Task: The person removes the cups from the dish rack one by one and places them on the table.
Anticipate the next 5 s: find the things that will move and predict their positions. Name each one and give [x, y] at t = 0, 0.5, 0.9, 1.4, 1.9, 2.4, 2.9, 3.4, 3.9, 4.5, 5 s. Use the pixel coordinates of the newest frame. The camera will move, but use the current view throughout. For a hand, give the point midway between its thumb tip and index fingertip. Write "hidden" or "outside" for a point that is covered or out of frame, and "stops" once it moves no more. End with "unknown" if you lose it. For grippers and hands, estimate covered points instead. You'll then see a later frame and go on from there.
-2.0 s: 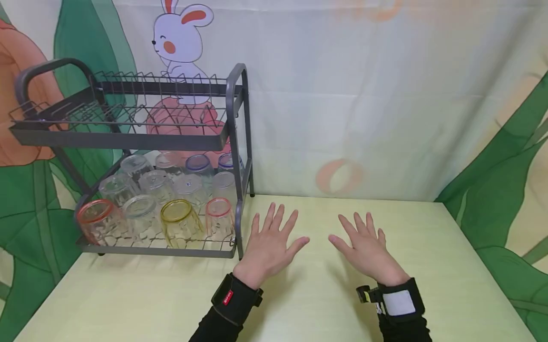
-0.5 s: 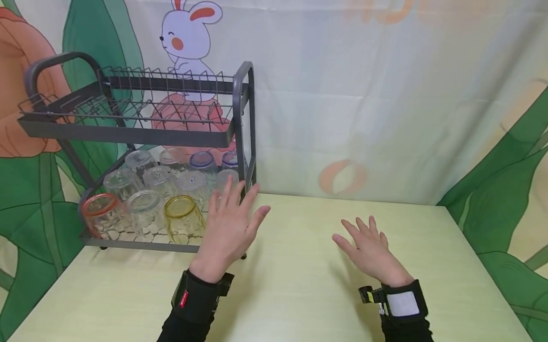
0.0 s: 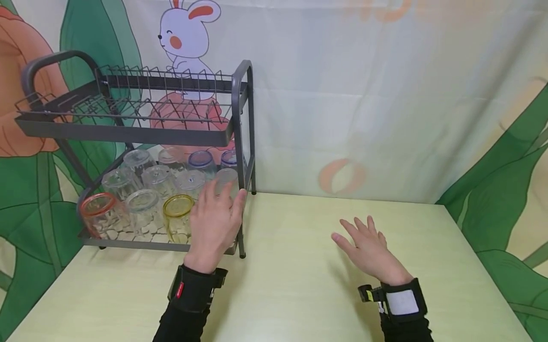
small pink glass cup: hidden hidden hidden [222, 210] [219, 208] [227, 208] [267, 223] [281, 217] [291, 219] [300, 219] [303, 222]
left hand: [236, 186] [230, 194] [231, 196] [234, 198] [230, 194] [236, 194] [261, 197] [267, 195] [274, 197] [281, 199] [284, 204]
right hand: [324, 221] [322, 223] [321, 223] [319, 224] [321, 225] [321, 227] [320, 225] [310, 226] [307, 220] [313, 207] [308, 205]

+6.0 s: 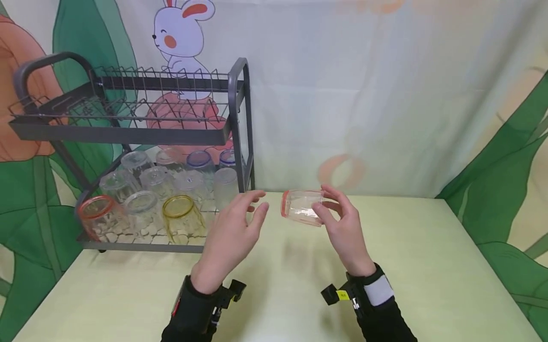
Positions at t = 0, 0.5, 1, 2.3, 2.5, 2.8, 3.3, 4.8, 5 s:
small pink glass cup: [303, 207] [300, 193] [288, 188] [275, 192] [274, 194] [272, 194] [279, 193] stops
yellow glass cup: [183, 219] [183, 219] [183, 219] [186, 213] [185, 212] [185, 213] [186, 213] [217, 216] [218, 214]
left hand: [261, 198] [225, 190] [202, 192] [197, 199] [197, 200] [198, 199] [200, 201] [213, 197] [212, 195]
right hand: [305, 193] [297, 180] [282, 176] [265, 181] [264, 183] [263, 184] [262, 180] [302, 187] [299, 187]

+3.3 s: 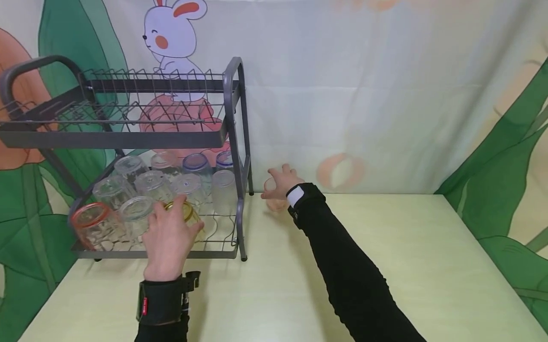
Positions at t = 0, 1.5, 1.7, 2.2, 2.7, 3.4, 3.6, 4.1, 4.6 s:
yellow glass cup: [184, 219] [215, 221] [216, 219] [223, 213] [240, 212] [259, 202] [262, 202] [271, 205] [277, 205]
left hand: [197, 205] [211, 200] [210, 198] [214, 194] [224, 192] [236, 187] [239, 187] [248, 189] [254, 191]
right hand: [260, 181] [302, 187] [299, 187] [293, 188] [289, 188] [278, 191] [277, 191] [276, 194] [281, 196]

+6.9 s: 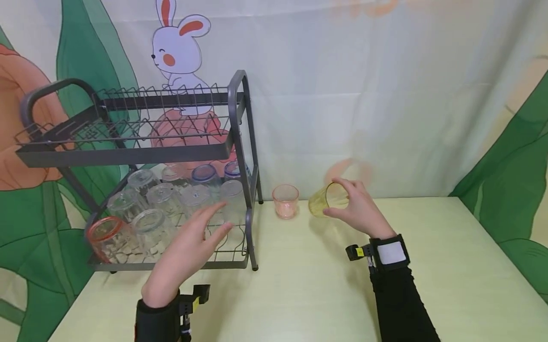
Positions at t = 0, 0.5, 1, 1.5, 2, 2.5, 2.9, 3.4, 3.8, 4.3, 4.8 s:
yellow glass cup: [328, 199] [322, 200] [318, 201] stops
clear glass cup: [155, 232] [155, 232] [153, 231] [151, 229] [156, 226] [160, 224] [171, 228] [213, 221] [279, 214] [298, 197] [310, 199]
left hand: [228, 208] [198, 203] [174, 208] [175, 212] [172, 213] [172, 209] [173, 206] [214, 206] [267, 201] [283, 188] [294, 189]
right hand: [315, 192] [308, 190] [303, 189] [300, 187] [297, 188] [298, 187] [310, 186] [322, 194] [318, 194] [317, 184] [317, 187]

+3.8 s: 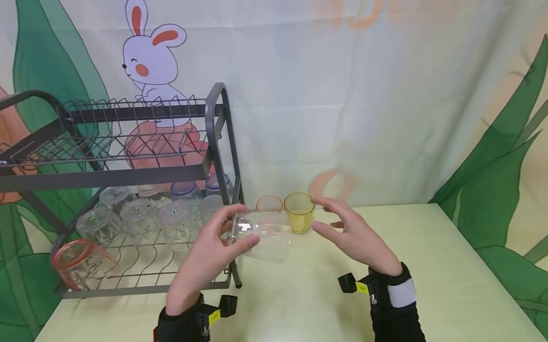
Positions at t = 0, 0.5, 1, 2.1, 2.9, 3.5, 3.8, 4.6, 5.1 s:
clear glass cup: [261, 235] [281, 216] [294, 218] [308, 220] [331, 212] [333, 205] [332, 208] [327, 214] [327, 214]
large red-tinted glass cup: [84, 265] [84, 265] [84, 265] [84, 265] [84, 265] hidden hidden [92, 254] [92, 255]
left hand: [250, 216] [266, 202] [278, 203] [279, 208] [209, 214] [125, 220] [113, 226] [103, 229] [108, 235]
right hand: [301, 207] [300, 197] [300, 201] [300, 209] [314, 201] [316, 193] [313, 196] [307, 197] [306, 198]

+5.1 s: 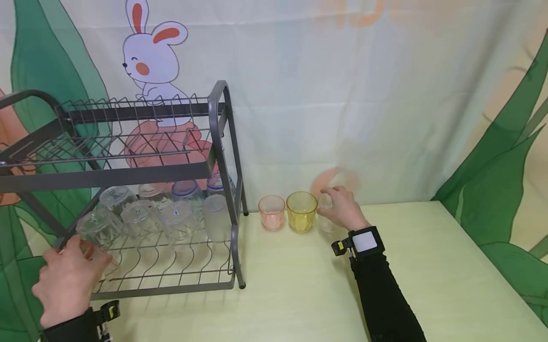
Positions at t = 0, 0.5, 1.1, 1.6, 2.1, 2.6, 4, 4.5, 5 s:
large red-tinted glass cup: [93, 257] [101, 256] [140, 246] [183, 251] [277, 245] [299, 225] [364, 223] [371, 215] [369, 213]
left hand: [108, 237] [113, 230] [144, 218] [187, 226] [262, 221] [280, 209] [257, 213] [225, 202] [212, 202]
right hand: [308, 197] [311, 193] [314, 197] [308, 208] [308, 214] [306, 212] [343, 204] [350, 200] [350, 199]

